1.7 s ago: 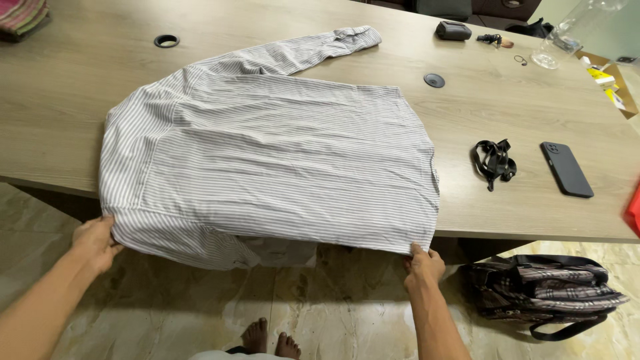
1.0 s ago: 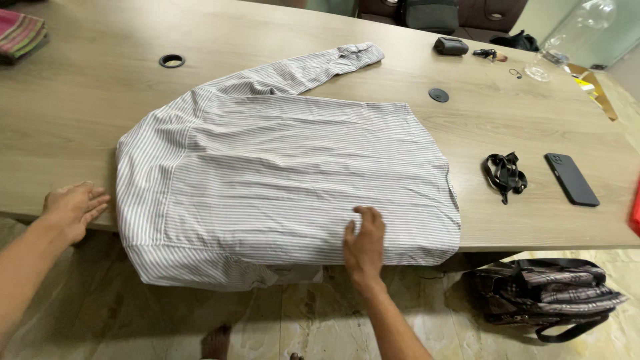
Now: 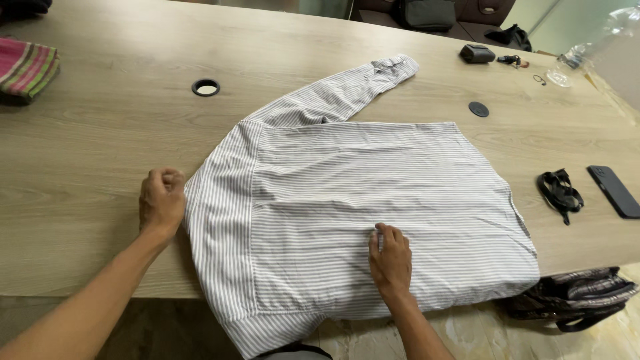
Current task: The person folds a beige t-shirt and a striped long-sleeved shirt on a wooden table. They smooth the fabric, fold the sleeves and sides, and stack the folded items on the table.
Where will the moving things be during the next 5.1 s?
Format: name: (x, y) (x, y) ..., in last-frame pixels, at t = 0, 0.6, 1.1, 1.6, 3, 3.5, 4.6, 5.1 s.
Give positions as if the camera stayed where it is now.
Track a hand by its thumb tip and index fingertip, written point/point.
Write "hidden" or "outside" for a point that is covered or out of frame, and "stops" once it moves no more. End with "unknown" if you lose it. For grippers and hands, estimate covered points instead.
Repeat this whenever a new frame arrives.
striped long-sleeved shirt: (360, 208) (345, 197) (345, 191) (343, 193) (345, 192) (350, 195) stops
left hand: (179, 174)/(171, 176) (215, 121)/(220, 136) (237, 115)/(229, 124) (269, 110)/(257, 116) (301, 141)/(297, 124) (307, 151)/(304, 132) (350, 166)/(340, 147) (350, 172)/(340, 151)
right hand: (371, 234)/(376, 226) (326, 153)/(337, 138) (317, 141)/(329, 124) (319, 142)/(329, 127) (350, 139)/(364, 128) (355, 160)/(369, 150) (358, 166)/(362, 149) (446, 140)/(458, 131)

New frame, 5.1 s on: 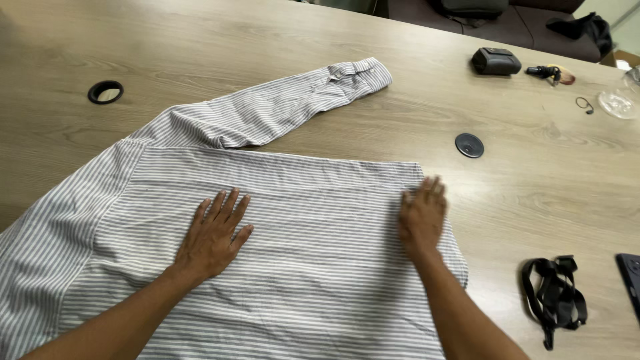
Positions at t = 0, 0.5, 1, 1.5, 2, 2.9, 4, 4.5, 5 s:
striped long-sleeved shirt: (250, 260) (254, 261) (256, 259) (248, 273) (245, 284) (242, 299) (205, 327) (230, 285) (242, 243)
left hand: (250, 229)/(245, 197) (251, 229)/(247, 196) (252, 229)/(248, 196) (249, 230)/(245, 197) (266, 352)/(265, 303) outside outside outside (62, 236)/(51, 235)
right hand: (403, 191)/(428, 177) (363, 189)/(376, 166) (331, 199)/(344, 175) (425, 214)/(445, 199) (326, 356)/(345, 312) outside outside (516, 307)/(530, 304) (453, 263)/(465, 264)

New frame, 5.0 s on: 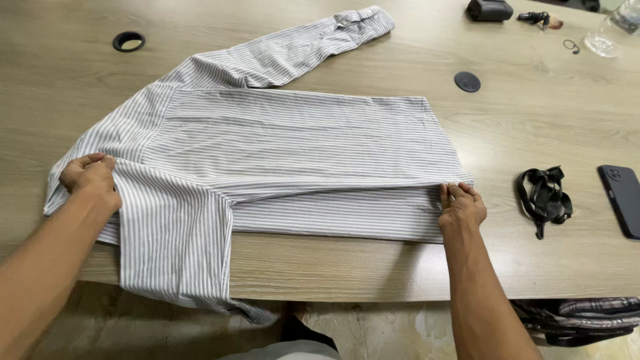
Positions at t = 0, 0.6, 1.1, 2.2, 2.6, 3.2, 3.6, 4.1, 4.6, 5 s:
striped long-sleeved shirt: (270, 165) (278, 169) (260, 177) (249, 208) (223, 219) (173, 265) (174, 264) (173, 250) (194, 242) (235, 195)
left hand: (113, 160)/(104, 158) (91, 169)/(84, 162) (130, 294)/(127, 280) (109, 282)/(148, 277) (25, 300)/(108, 286) (27, 349)/(54, 355) (41, 340)/(87, 344) outside (95, 346)/(107, 327) (93, 276)/(92, 274)
right hand: (452, 184)/(461, 184) (422, 197)/(446, 188) (268, 296)/(269, 287) outside/(210, 307) (141, 351)/(152, 325) outside outside (114, 352)/(136, 329) outside (153, 324)/(153, 315)

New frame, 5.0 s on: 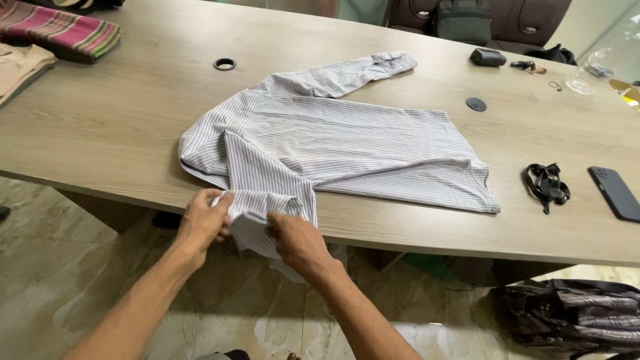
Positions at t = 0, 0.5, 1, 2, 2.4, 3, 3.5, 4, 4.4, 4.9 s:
striped long-sleeved shirt: (330, 147) (327, 135) (322, 133) (341, 145) (342, 145) (339, 155) (346, 152) (338, 156) (341, 154) (340, 150)
left hand: (229, 199)/(223, 202) (202, 135)/(199, 129) (238, 148)/(226, 144) (218, 136)/(208, 144) (205, 144)/(199, 156) (197, 180)/(193, 178) (260, 177)/(255, 160) (255, 180)/(237, 159) (228, 176)/(207, 161) (338, 183)/(333, 163)
right hand: (272, 232)/(268, 229) outside (356, 167)/(356, 163) (462, 192)/(471, 197) (486, 191)/(483, 197) (491, 207)/(490, 213) (457, 189)/(457, 180) (405, 196)/(410, 176) (467, 198)/(481, 188) (412, 192)/(420, 172)

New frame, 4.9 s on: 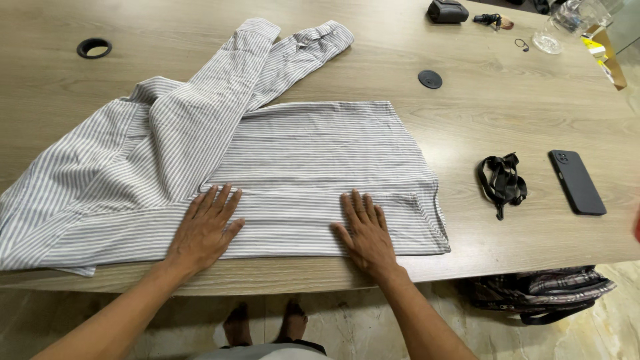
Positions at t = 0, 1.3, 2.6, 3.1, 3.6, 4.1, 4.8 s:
striped long-sleeved shirt: (240, 178) (251, 179) (241, 181) (243, 186) (228, 184) (231, 186) (239, 182)
left hand: (240, 223)/(236, 192) (226, 203)/(230, 188) (85, 233)/(67, 206) (200, 229)/(195, 198) (106, 248)/(87, 215) (60, 255)/(37, 230) (223, 197)/(228, 186)
right hand: (336, 225)/(349, 195) (419, 191)/(420, 191) (390, 222)/(403, 197) (255, 229)/(265, 199) (263, 229)/(271, 198) (374, 222)/(393, 200) (398, 201)/(409, 183)

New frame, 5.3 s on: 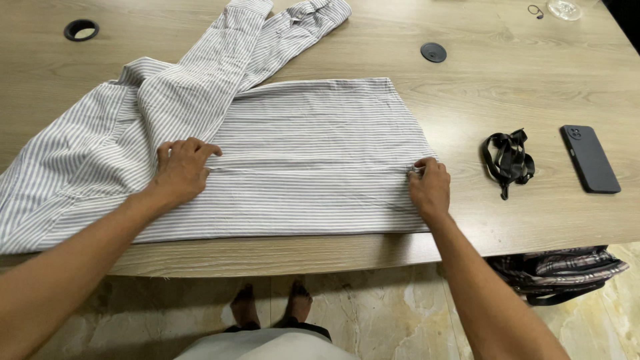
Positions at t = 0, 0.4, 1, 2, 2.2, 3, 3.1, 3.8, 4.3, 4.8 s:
striped long-sleeved shirt: (235, 158) (232, 155) (226, 157) (219, 162) (211, 171) (231, 156) (231, 156) (209, 155) (192, 156) (224, 170)
left hand: (209, 170)/(220, 155) (268, 209)/(270, 176) (145, 218)/(120, 186) (14, 237)/(4, 225) (23, 193)/(22, 183) (134, 143)/(135, 126) (132, 142)/(136, 129) (101, 76)/(148, 95) (108, 136)/(138, 139) (129, 170)/(156, 171)
right hand: (410, 173)/(418, 167) (326, 196)/(336, 166) (384, 189)/(403, 166) (389, 190)/(413, 174) (351, 175)/(370, 157) (228, 68)/(248, 61) (226, 63)/(247, 62) (165, 28)/(162, 37) (158, 130)/(190, 141) (166, 126)/(165, 130)

